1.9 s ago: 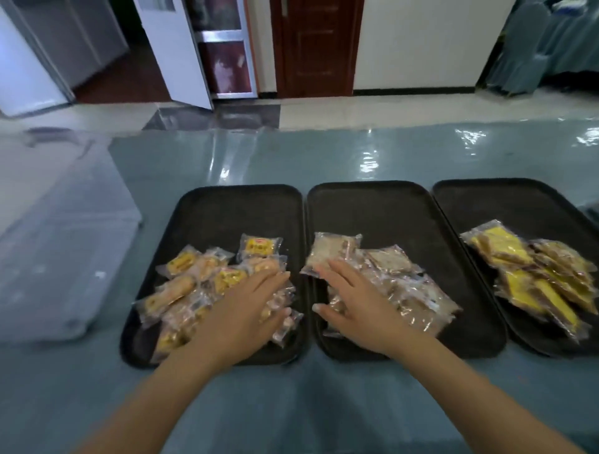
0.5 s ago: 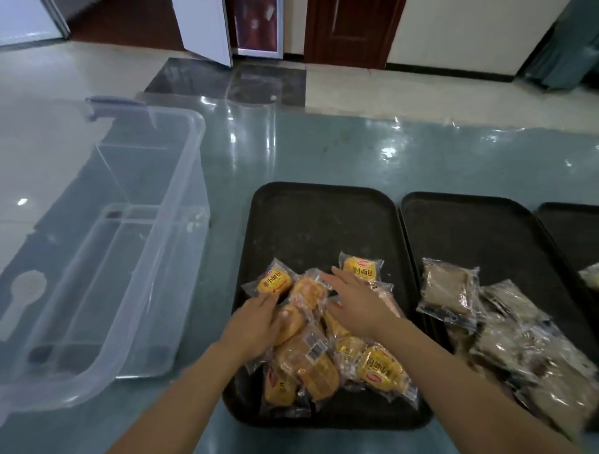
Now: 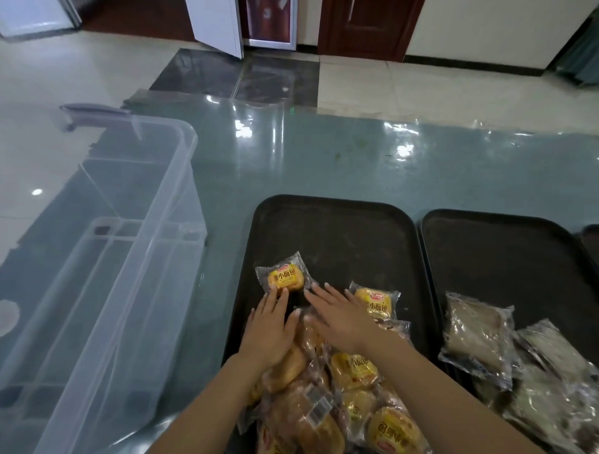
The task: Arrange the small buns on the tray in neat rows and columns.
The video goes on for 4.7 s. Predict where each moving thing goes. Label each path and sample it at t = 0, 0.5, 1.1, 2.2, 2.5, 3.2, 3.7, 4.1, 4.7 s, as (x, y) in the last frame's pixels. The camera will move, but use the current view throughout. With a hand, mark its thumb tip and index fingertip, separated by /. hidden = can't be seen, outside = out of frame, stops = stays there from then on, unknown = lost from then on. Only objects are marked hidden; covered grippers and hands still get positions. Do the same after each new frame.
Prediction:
wrapped small yellow bun: (285, 277) (294, 228) (289, 216) stops
wrapped small yellow bun: (374, 302) hidden hidden (350, 256) (333, 225) (331, 219) stops
wrapped small yellow bun: hidden hidden hidden (361, 316) (361, 316) (361, 316) (365, 308) (364, 295) (352, 296)
left hand: (297, 307)/(285, 284) (300, 251)/(291, 226) (298, 245)/(289, 220) (312, 274)/(299, 251) (304, 243)/(295, 217) (330, 277)/(327, 249) (348, 318)/(347, 287) (350, 299)/(351, 254) (323, 300)/(334, 288)
right hand: (306, 312)/(303, 286) (309, 260)/(305, 233) (314, 253)/(318, 224) (342, 273)/(347, 254) (322, 242)/(329, 223) (365, 283)/(360, 260) (376, 322)/(380, 289) (373, 300)/(372, 277) (359, 327)/(349, 308)

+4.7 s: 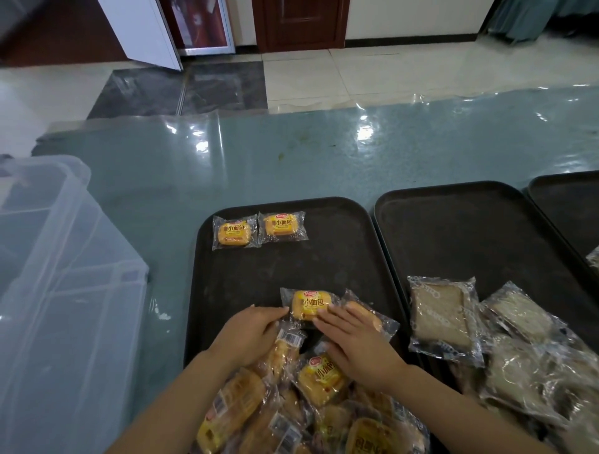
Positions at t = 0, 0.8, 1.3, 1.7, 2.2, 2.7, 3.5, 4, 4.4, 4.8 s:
wrapped small yellow bun: (312, 305) (336, 229) (333, 220) stops
wrapped small yellow bun: (366, 318) (366, 318) (366, 318) (351, 323) (335, 303) (342, 289) (338, 249) stops
wrapped small yellow bun: (283, 350) (283, 350) (283, 350) (283, 350) (283, 350) (279, 343) (265, 309) (271, 297) (274, 281) (281, 299)
left hand: (281, 317)/(292, 300) (289, 294)/(273, 268) (287, 293)/(274, 272) (302, 333)/(293, 298) (287, 322)/(269, 297) (286, 334)/(260, 297) (268, 314)/(253, 283) (286, 326)/(257, 285) (266, 294)/(266, 282) (258, 289)/(260, 292)
right hand: (321, 340)/(312, 318) (324, 254)/(332, 227) (328, 272)/(332, 246) (361, 335)/(367, 290) (358, 339)/(336, 309) (344, 322)/(342, 301) (325, 298)/(321, 277) (298, 314)/(283, 289) (309, 315)/(300, 282) (328, 294)/(325, 261)

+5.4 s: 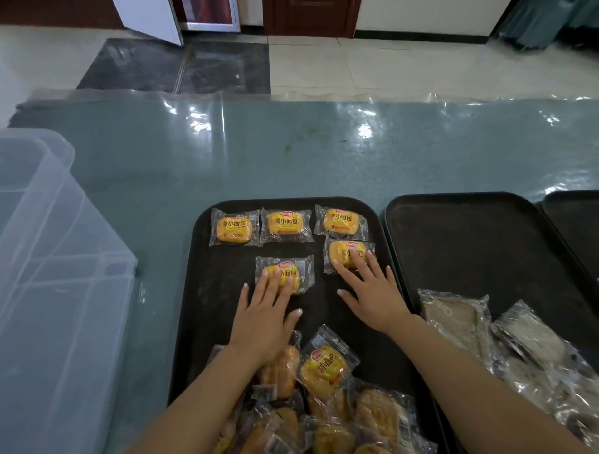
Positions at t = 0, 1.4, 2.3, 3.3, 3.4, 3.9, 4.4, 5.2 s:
wrapped small yellow bun: (284, 275) (292, 263) stops
wrapped small yellow bun: (281, 371) (269, 348) (252, 324) (238, 302) (240, 303) (229, 298) (227, 268) (230, 264)
left hand: (300, 303)/(290, 270) (266, 355)/(259, 314) (236, 324)/(229, 308) (245, 319)/(242, 284) (233, 327)/(246, 286) (243, 324)/(233, 300) (252, 292)/(240, 260) (272, 299)/(260, 266)
right hand: (339, 288)/(335, 256) (314, 380)/(301, 342) (279, 363)/(271, 323) (265, 355)/(259, 319) (271, 343)/(263, 309) (251, 320)/(238, 293) (285, 298)/(283, 263) (327, 291)/(330, 256)

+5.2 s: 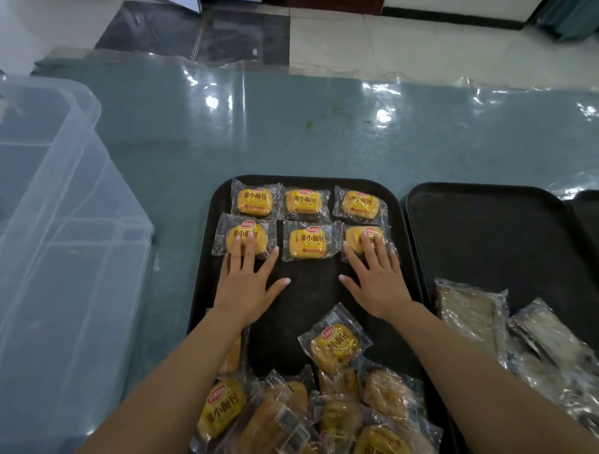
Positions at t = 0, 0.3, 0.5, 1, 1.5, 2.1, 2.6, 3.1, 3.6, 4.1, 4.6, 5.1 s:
wrapped small yellow bun: (334, 344) (334, 344) (334, 344) (321, 312) (314, 283) stops
wrapped small yellow bun: (232, 354) (232, 354) (232, 354) hidden hidden (230, 337) (261, 349) (262, 343) (242, 330) (241, 298) (248, 280) (248, 279)
left hand: (287, 277)/(275, 243) (292, 287)/(279, 251) (311, 337)/(304, 294) (276, 323)/(270, 285) (265, 312)/(245, 274) (256, 354)/(229, 314) (249, 328)/(266, 326) (253, 333)/(258, 306) (240, 349)/(247, 327) (261, 320)/(255, 283) (278, 305)/(261, 264) (306, 372)/(301, 317)
right hand: (342, 273)/(347, 239) (345, 280)/(348, 244) (348, 333)/(340, 297) (336, 346)/(329, 307) (298, 324)/(301, 284) (300, 352)/(296, 312) (284, 372)/(278, 329) (278, 374)/(271, 331) (246, 372)/(256, 321) (300, 317)/(306, 276) (296, 320)/(307, 276) (376, 392)/(370, 343)

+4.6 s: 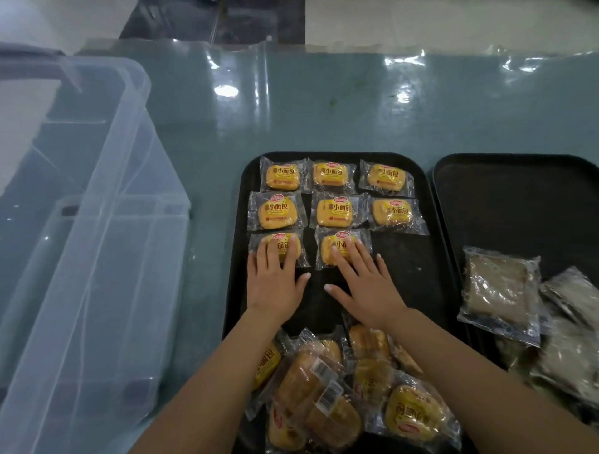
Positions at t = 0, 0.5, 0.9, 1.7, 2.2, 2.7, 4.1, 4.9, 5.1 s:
wrapped small yellow bun: (405, 359) (405, 359) (427, 368) (418, 300) (412, 285) (408, 248) stops
wrapped small yellow bun: (369, 340) (369, 340) (369, 340) (369, 340) (369, 340) (369, 340) (355, 318) (350, 318) (348, 312)
left hand: (308, 270)/(292, 233) (340, 324)/(332, 277) (357, 368)/(345, 315) (393, 319)/(400, 284) (364, 290)/(358, 251) (355, 289)/(350, 254) (347, 325)/(345, 302) (338, 320)/(344, 296) (338, 322)/(333, 299)
right hand: (327, 283)/(335, 243) (406, 345)/(398, 303) (416, 375)/(411, 336) (420, 290)/(413, 268) (398, 322)/(403, 299) (395, 279)/(400, 246) (377, 324)/(363, 305) (373, 335)/(370, 302) (376, 338)/(370, 313)

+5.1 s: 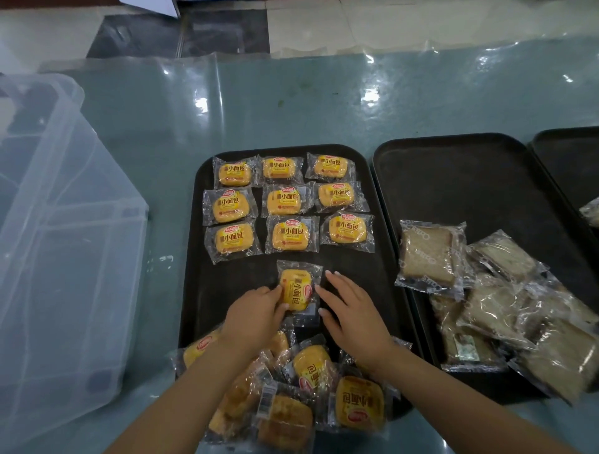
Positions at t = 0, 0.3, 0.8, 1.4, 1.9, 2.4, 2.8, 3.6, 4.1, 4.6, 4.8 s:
wrapped small yellow bun: (298, 289) (315, 302) (306, 281) (298, 273) stops
wrapped small yellow bun: (373, 362) (373, 362) (373, 362) (373, 362) (368, 348) (356, 325) (349, 313) (348, 309) (353, 292) (354, 273) (354, 270)
left hand: (287, 298)/(284, 279) (298, 306)/(306, 287) (294, 315)/(288, 292) (290, 308)/(284, 270) (326, 362)/(332, 322) (326, 382)/(326, 324) (327, 360)/(322, 311) (331, 296)/(330, 282) (310, 302)/(306, 268) (299, 305)/(300, 278) (301, 309)/(300, 279)
right hand: (322, 309)/(318, 288) (316, 315)/(319, 291) (325, 304)/(324, 281) (317, 301)/(317, 264) (378, 375)/(367, 359) (371, 365)/(364, 323) (367, 349)/(359, 312) (375, 330)/(367, 303) (362, 315)/(362, 297) (337, 308)/(350, 269) (342, 308)/(350, 270)

